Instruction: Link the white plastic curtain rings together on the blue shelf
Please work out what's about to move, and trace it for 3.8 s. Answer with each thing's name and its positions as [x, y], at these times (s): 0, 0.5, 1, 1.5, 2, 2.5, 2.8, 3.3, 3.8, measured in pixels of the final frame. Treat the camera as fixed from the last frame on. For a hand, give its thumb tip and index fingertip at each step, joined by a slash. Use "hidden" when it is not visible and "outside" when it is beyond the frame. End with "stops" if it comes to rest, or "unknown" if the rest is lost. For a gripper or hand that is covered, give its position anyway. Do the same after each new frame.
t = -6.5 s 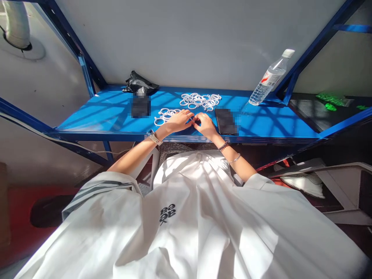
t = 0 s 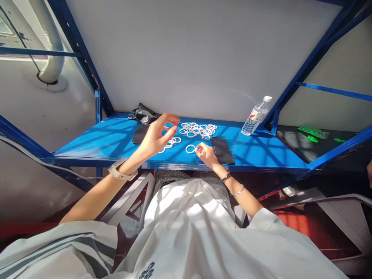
left hand: [184, 135]/[185, 129] [191, 155]/[191, 154] [191, 156]/[190, 150] [192, 154]/[189, 154] stops

